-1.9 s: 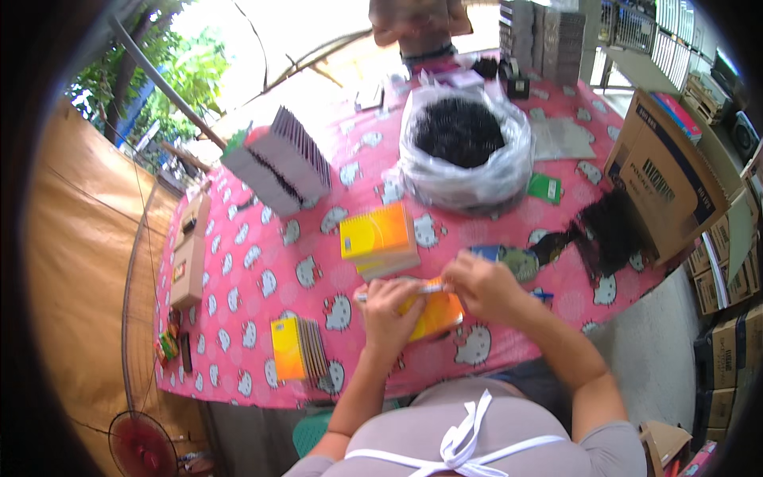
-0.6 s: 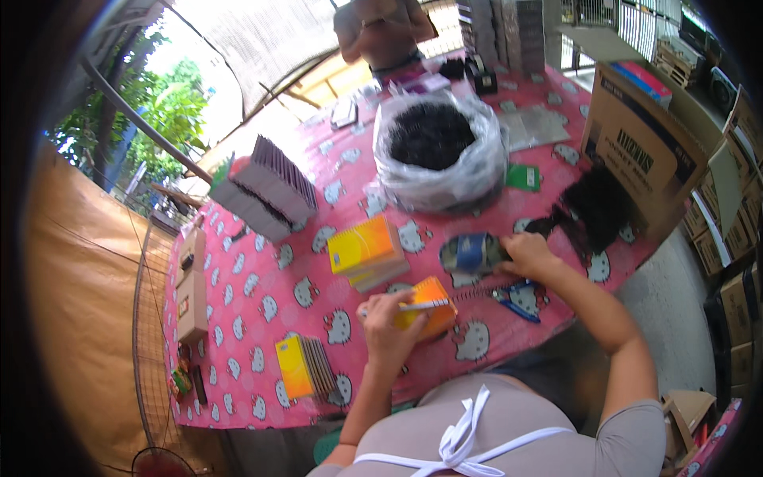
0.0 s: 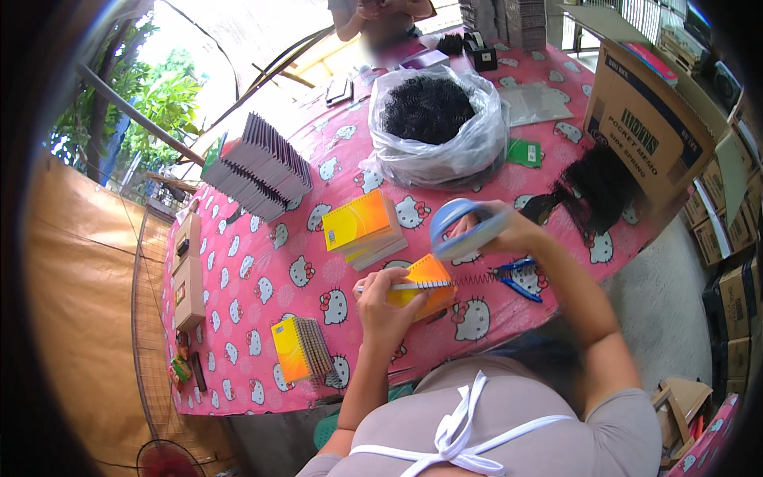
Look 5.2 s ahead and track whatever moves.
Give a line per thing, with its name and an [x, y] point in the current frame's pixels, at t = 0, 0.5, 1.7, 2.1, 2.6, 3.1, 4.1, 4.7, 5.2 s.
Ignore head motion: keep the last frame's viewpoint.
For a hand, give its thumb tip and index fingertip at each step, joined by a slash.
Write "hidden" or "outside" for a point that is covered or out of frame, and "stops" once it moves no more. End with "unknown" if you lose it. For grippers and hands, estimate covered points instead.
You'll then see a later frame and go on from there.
blue camouflage slipper: [470, 230] [420, 252] [483, 224] stops
blue-handled cutting pliers: [516, 278] [516, 278] [502, 284] [446, 335] [436, 317] [480, 291] stops
yellow-orange pocket notebook: [409, 290] [403, 285] [411, 282] [418, 282] [373, 288] [286, 349] stops
yellow-orange pocket notebook: [429, 273] [429, 273] [429, 273] [429, 273] [429, 273] [429, 273] [382, 283] [381, 293] [390, 296]
black spiral binding coil: [470, 280] [451, 276] [434, 275] [435, 278] [369, 276] [315, 336] hidden hidden hidden
black spiral binding coil: hidden hidden hidden hidden hidden hidden [467, 256] [451, 268] [446, 277]
left hand: [424, 290]/[407, 270] [382, 290]/[370, 275] [427, 312]/[421, 303] [425, 312]/[417, 306] [354, 310]/[343, 318] [285, 361]/[281, 361] [421, 281]/[415, 264] [427, 286]/[420, 277] [425, 293]/[419, 284]
right hand: [475, 249]/[461, 232] [444, 254]/[420, 232] [512, 297]/[517, 264] [465, 338]/[459, 303] [474, 312]/[464, 295] [570, 190]/[583, 179] [469, 264]/[460, 249] [456, 273]/[450, 267] [437, 284]/[444, 270]

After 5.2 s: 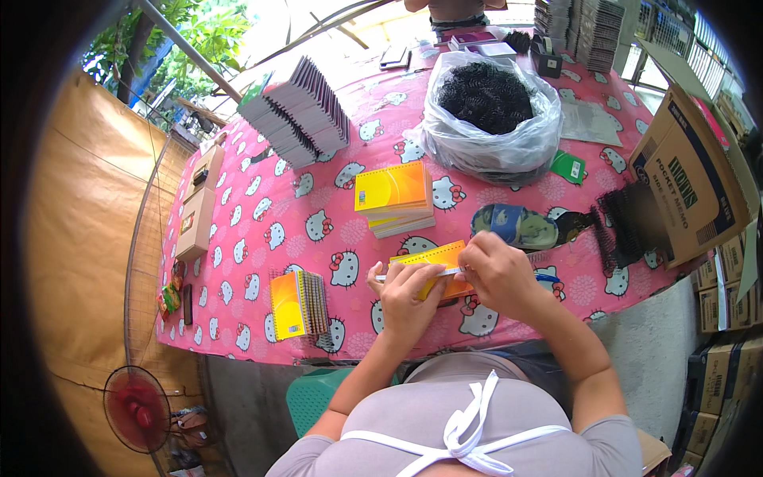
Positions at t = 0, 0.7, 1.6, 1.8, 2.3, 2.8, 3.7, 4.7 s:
blue camouflage slipper: [514, 227] [508, 219] [481, 244] [468, 236] [470, 200] [516, 221] stops
blue-handled cutting pliers: [545, 279] [545, 279] [545, 279] [545, 279] [545, 279] [545, 279] [453, 313] [524, 292]
yellow-orange pocket notebook: [426, 278] [432, 275] [425, 277] [426, 271] [435, 259] [359, 231] [425, 267] [258, 313]
yellow-orange pocket notebook: [439, 259] [439, 259] [439, 259] [439, 259] [439, 259] [425, 272] stops
black spiral binding coil: [470, 271] [502, 273] [466, 278] [477, 270] [441, 257] [374, 221] [442, 266] [269, 308]
left hand: [442, 281]/[439, 270] [451, 279]/[446, 263] [419, 278]/[401, 258] [406, 274]/[395, 257] [399, 275]/[393, 262] [377, 279]/[363, 289] [433, 297]/[426, 292] [251, 271]/[252, 265]
right hand: [458, 275]/[469, 263] [523, 245]/[534, 224] [478, 249]/[467, 227] [470, 246]/[457, 221] [497, 221]/[496, 200] [454, 275]/[467, 237] [469, 329]/[465, 307] [553, 244]/[568, 223]

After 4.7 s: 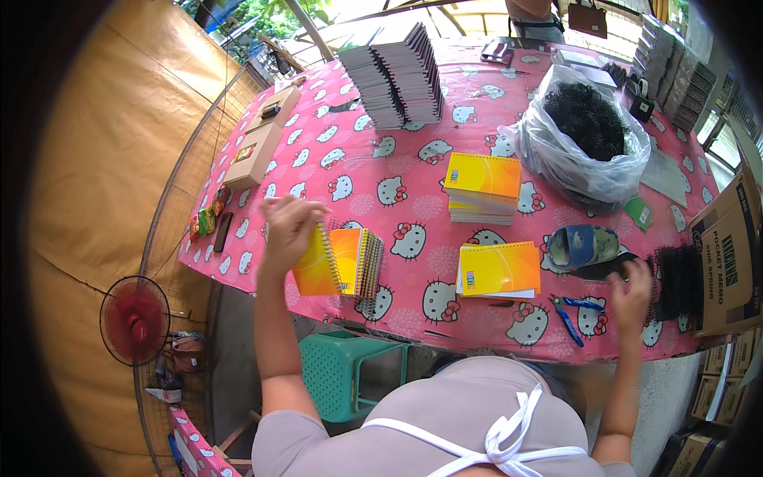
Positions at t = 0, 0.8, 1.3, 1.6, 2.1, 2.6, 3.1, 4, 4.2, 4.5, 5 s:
yellow-orange pocket notebook: [316, 259] [344, 261] stops
yellow-orange pocket notebook: [500, 268] [510, 270] [519, 261] [519, 249] [520, 256] [519, 258] [517, 260] [520, 262] [518, 263] [520, 265] [523, 269]
black spiral binding coil: [330, 256] [362, 261] hidden hidden hidden hidden hidden hidden hidden hidden hidden
black spiral binding coil: hidden hidden hidden hidden hidden [564, 268] [549, 268] [592, 284] [584, 282] [571, 280] [571, 280]
left hand: [320, 214]/[322, 208] [510, 251]/[506, 241] [509, 251]/[508, 237] [508, 256]/[512, 241] [516, 263]/[517, 248] [519, 266]/[517, 250] [514, 268]/[517, 252] [517, 268]/[516, 253] [516, 268]/[517, 254] [516, 271]/[519, 255] [516, 276]/[514, 256]
right hand: [610, 278]/[627, 263] [675, 265]/[675, 254] [671, 262]/[677, 266] [673, 256]/[677, 254] [543, 294]/[539, 261] [552, 266]/[558, 257] [539, 268]/[546, 256] [530, 263]/[538, 260] [539, 263]/[542, 258] [598, 275]/[607, 249] [596, 259]/[601, 244]

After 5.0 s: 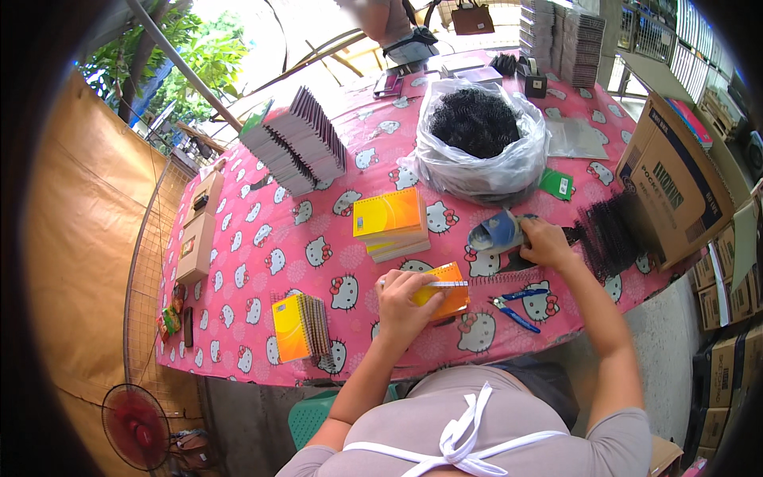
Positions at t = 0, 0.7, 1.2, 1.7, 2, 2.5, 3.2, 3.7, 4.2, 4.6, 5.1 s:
blue camouflage slipper: [498, 233] [510, 235] [528, 235] [474, 129] outside [481, 208] [482, 239] [472, 248] [450, 259] [440, 253] [426, 259]
yellow-orange pocket notebook: [429, 290] [439, 287] [444, 282] [430, 287] [424, 289] [435, 285] stops
black spiral binding coil: [497, 279] [487, 276] [492, 279] [486, 276] [488, 276] [492, 277] [498, 273] [491, 277] [487, 279] [460, 278] [454, 281]
left hand: [441, 295]/[433, 278] [451, 289]/[441, 279] [456, 288]/[444, 277] [443, 291]/[433, 280] [436, 290]/[427, 279] [443, 286]/[439, 275] [446, 283]/[438, 258] [440, 286]/[430, 266] [429, 284]/[419, 269] [420, 281]/[404, 263] [402, 285]/[396, 272]
right hand: [526, 247]/[526, 232] [526, 245]/[534, 229] [546, 241]/[553, 227] [503, 147]/[506, 121] outside [487, 228]/[486, 206] [511, 247]/[498, 225] [491, 261]/[478, 234] [478, 259]/[467, 236] [464, 258]/[453, 236] [454, 265]/[443, 240]

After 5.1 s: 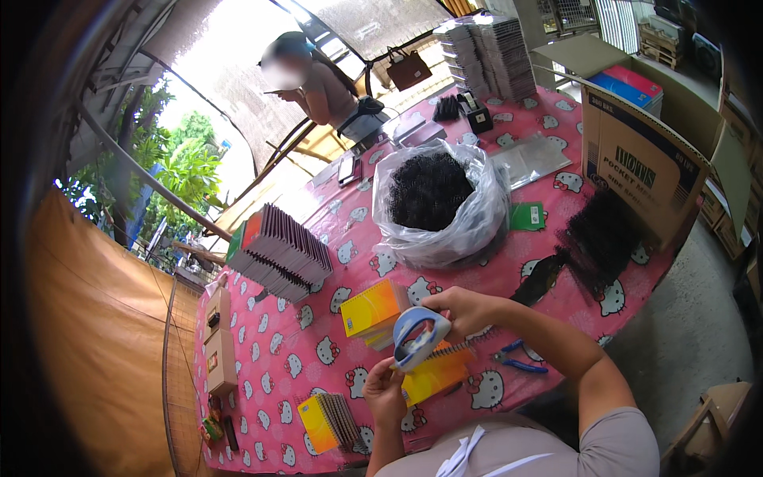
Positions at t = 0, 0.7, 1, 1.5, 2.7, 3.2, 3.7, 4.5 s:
blue camouflage slipper: [420, 337] [450, 320] [473, 313] stops
yellow-orange pocket notebook: [432, 360] [437, 359] [423, 364] [435, 378] [382, 411] [382, 423] [389, 422] [398, 434]
left hand: [402, 369]/[392, 359] [407, 373]/[399, 365] [410, 374]/[402, 365] [439, 363]/[429, 351] [413, 399]/[398, 383] [412, 413]/[398, 398] [416, 416]/[408, 404] [418, 418]/[418, 408]
right hand: [438, 342]/[423, 321] [454, 328]/[458, 311] [425, 373]/[426, 355] [449, 364]/[455, 357] [404, 392]/[405, 385] [412, 431]/[412, 404] [411, 419]/[413, 399] [424, 421]/[426, 413]

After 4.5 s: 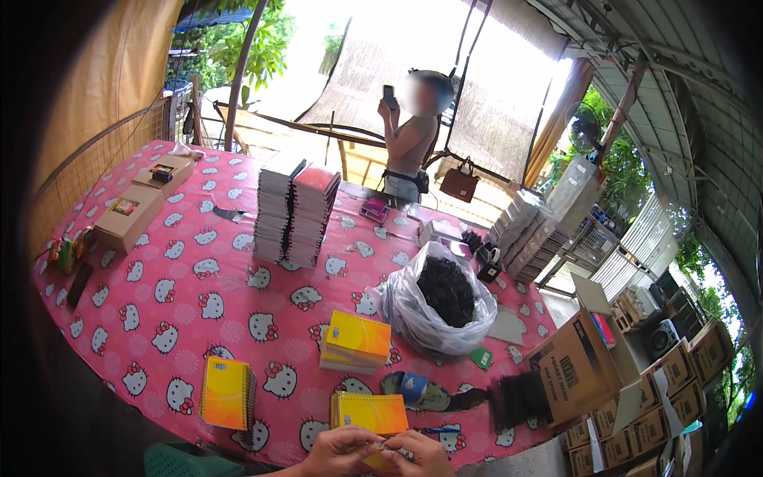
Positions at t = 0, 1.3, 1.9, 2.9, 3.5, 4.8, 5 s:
yellow-orange pocket notebook: [379, 453] [379, 457] [331, 451] [231, 387] stops
left hand: [373, 447]/[378, 438] [369, 459]/[376, 445] [322, 446]/[319, 430] [201, 402]/[204, 386] [319, 405]/[313, 378] [365, 411]/[360, 379] [376, 405]/[379, 381]
right hand: [386, 451]/[391, 445] [376, 454]/[385, 449] [341, 449]/[336, 439] [248, 343]/[246, 349] [394, 411]/[402, 405] [398, 409]/[411, 400] [389, 406]/[399, 397]

